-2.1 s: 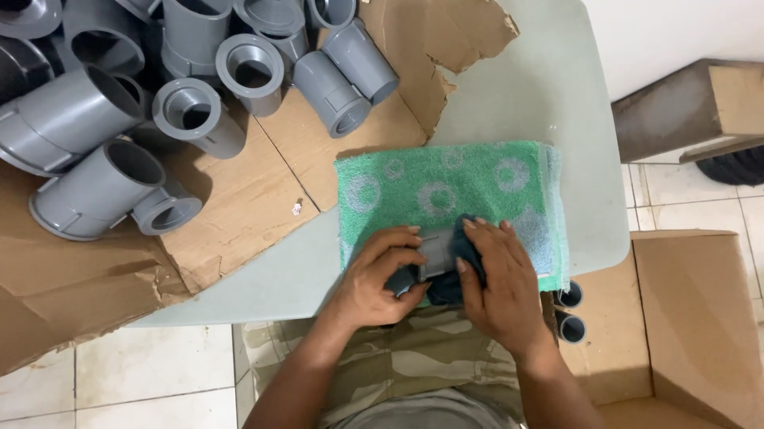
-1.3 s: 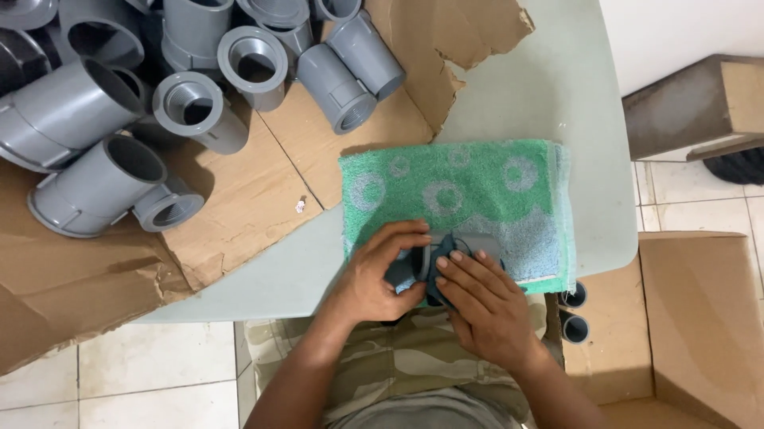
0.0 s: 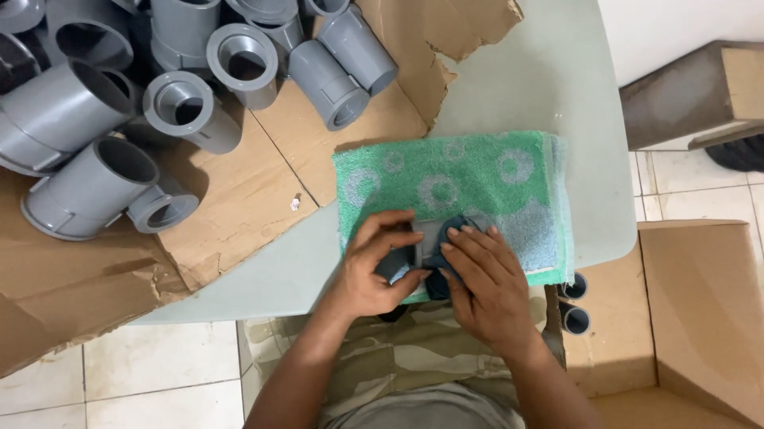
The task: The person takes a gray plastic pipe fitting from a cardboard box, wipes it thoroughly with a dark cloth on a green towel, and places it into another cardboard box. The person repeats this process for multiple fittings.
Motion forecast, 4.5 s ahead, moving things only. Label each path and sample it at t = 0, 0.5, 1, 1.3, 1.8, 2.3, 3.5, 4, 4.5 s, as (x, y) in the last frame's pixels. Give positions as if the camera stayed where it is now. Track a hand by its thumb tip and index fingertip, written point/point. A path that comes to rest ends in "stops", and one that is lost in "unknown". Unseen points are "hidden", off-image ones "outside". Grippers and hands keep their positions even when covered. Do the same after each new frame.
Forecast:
dark blue cloth: (451, 253) (440, 253) (459, 263) (447, 256) (435, 256) (459, 261) (474, 264) (437, 253) (438, 261)
left hand: (423, 270)/(419, 237) (423, 270)/(423, 233) (427, 271)/(424, 246) (426, 278)/(415, 228) (421, 273)/(423, 234) (424, 277)/(425, 244) (429, 279)/(432, 247) (428, 279)/(427, 235) (425, 279)/(421, 236)
right hand: (443, 267)/(441, 245) (440, 276)/(419, 265) (465, 268)/(455, 256) (438, 277)/(439, 253) (428, 256)/(421, 233) (456, 239)/(458, 217) (479, 246)/(481, 222) (428, 269)/(429, 239) (444, 295)/(431, 273)

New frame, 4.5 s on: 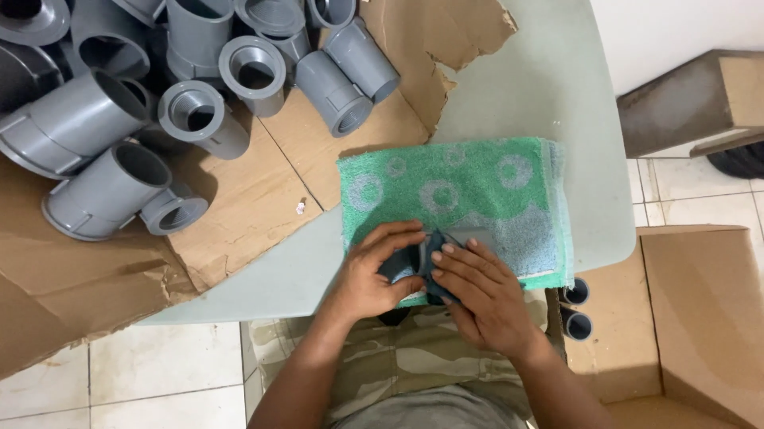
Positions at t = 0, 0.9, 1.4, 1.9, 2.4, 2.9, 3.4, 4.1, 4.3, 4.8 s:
gray plastic pipe fitting: (454, 248) (441, 255) (448, 255) (445, 256) (443, 244) (440, 251) (439, 252) stops
dark blue cloth: (439, 262) (442, 265) (469, 270) (466, 267) (459, 264) (457, 268) (444, 266) (458, 266) (442, 267) (442, 268)
left hand: (426, 280)/(422, 238) (433, 285)/(428, 247) (436, 282)/(429, 237) (434, 282)/(428, 237) (433, 280)/(426, 241) (422, 277)/(427, 253) (423, 280)/(426, 247) (431, 280)/(427, 254) (430, 281)/(428, 261) (429, 286)/(428, 271)
right hand: (444, 295)/(432, 274) (440, 257)/(438, 234) (480, 255)/(479, 234) (471, 258)/(472, 236) (461, 258)/(463, 234) (458, 265)/(458, 241) (448, 275)/(440, 252) (464, 267)/(460, 242) (444, 263)/(440, 238) (445, 265)/(442, 238)

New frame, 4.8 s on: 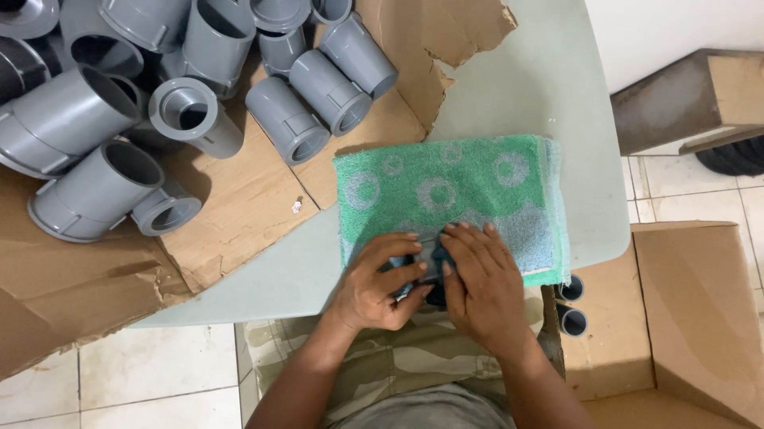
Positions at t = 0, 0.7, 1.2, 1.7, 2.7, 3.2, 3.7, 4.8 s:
gray plastic pipe fitting: (434, 255) (439, 252) (438, 245) (448, 222) (436, 220) (443, 209) (444, 207) (432, 211)
dark blue cloth: (441, 267) (440, 260) (456, 263) (444, 257) (454, 232) (453, 227) (456, 228) (442, 226)
left hand: (427, 285)/(426, 270) (423, 280)/(425, 260) (430, 276)/(420, 264) (433, 263)/(419, 217) (443, 256)/(446, 238) (437, 249)/(440, 230) (441, 240)/(447, 219) (435, 243)/(438, 241)
right hand: (443, 264)/(440, 236) (437, 270)/(436, 241) (456, 266)/(458, 241) (453, 262)/(441, 240) (451, 267)/(447, 238) (467, 249)/(453, 228) (460, 239)/(449, 220) (454, 247)/(443, 224)

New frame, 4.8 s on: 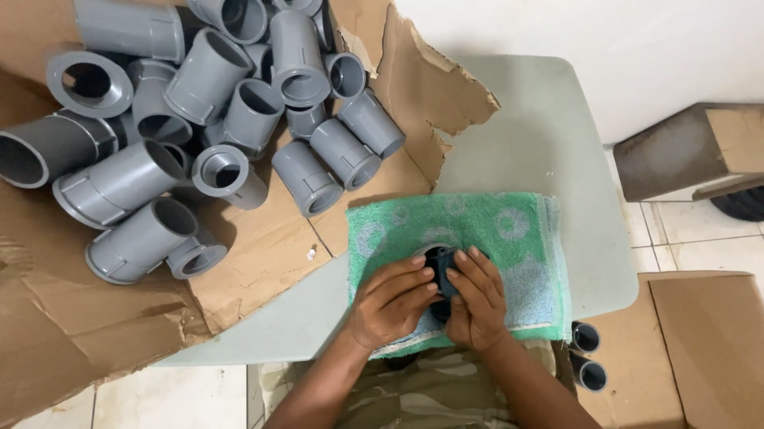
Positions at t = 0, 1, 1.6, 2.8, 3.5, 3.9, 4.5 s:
dark blue cloth: (446, 274) (453, 276) (454, 276) (452, 267) (449, 270) (458, 263) (459, 266)
left hand: (439, 291)/(441, 289) (437, 283)/(443, 267) (431, 283)/(436, 275) (443, 293)/(440, 280) (438, 287)/(444, 281) (431, 296)/(439, 286) (431, 298)/(436, 288)
right hand: (458, 294)/(448, 272) (458, 313)/(453, 271) (468, 286)/(460, 273) (450, 296)/(450, 276) (459, 291)/(451, 273) (460, 300)/(450, 282) (458, 306)/(447, 288)

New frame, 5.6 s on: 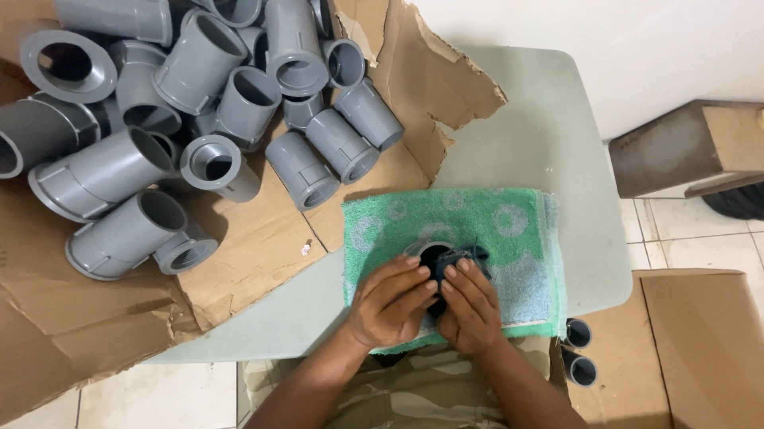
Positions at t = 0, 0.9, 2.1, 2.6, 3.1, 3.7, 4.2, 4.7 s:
gray plastic pipe fitting: (433, 255) (431, 258) (439, 262) (437, 265) (417, 277) (420, 280) (415, 271) (426, 251)
dark blue cloth: (455, 265) (454, 264) (452, 311) (450, 315) (454, 285) (457, 272) stops
left hand: (430, 299)/(433, 286) (435, 287)/(432, 284) (444, 292)/(428, 264) (444, 291)/(425, 265) (428, 306)/(379, 295) (424, 317)/(408, 263) (414, 295)/(401, 253) (425, 308)/(428, 266)
right hand: (455, 306)/(444, 286) (452, 290)/(441, 285) (470, 270)/(463, 252) (469, 269)/(459, 252) (473, 261)/(470, 248) (434, 319)/(435, 276) (456, 278)/(452, 255) (474, 270)/(469, 252)

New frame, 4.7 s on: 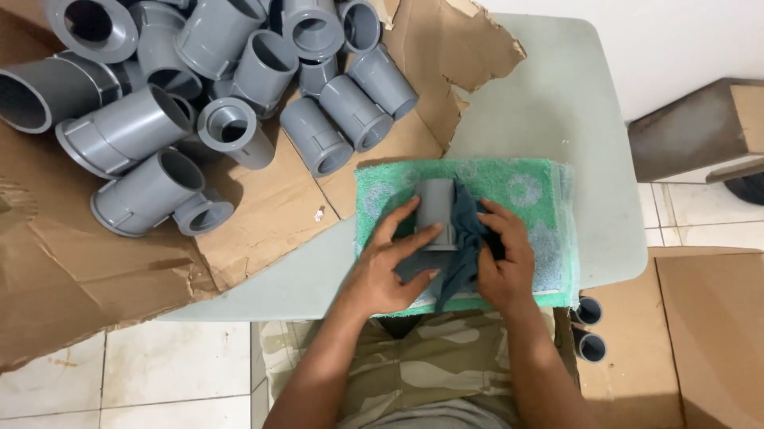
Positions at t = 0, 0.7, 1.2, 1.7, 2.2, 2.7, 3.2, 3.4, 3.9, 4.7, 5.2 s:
gray plastic pipe fitting: (436, 214) (436, 219) (443, 223) (438, 218) (444, 234) (460, 236) (540, 270) (620, 294) (747, 360) (596, 365) (561, 356)
dark blue cloth: (467, 238) (468, 244) (473, 228) (443, 271) (475, 233) stops
left hand: (433, 271)/(438, 229) (427, 255)/(431, 234) (437, 262)/(453, 231) (426, 245)/(421, 208) (443, 267)/(436, 235) (442, 265)/(437, 240) (507, 292)/(525, 289) (585, 312)/(611, 312) (723, 378)/(756, 366) (599, 399)/(590, 374) (575, 409)/(551, 380)
right hand: (483, 237)/(479, 217) (459, 263)/(480, 236) (470, 246)/(483, 221) (446, 284)/(448, 266) (498, 261)/(471, 220) (467, 274)/(484, 234) (548, 304)/(550, 283) (614, 328)/(631, 311) (725, 385)/(745, 376) (587, 389)/(597, 365) (566, 367)/(562, 352)

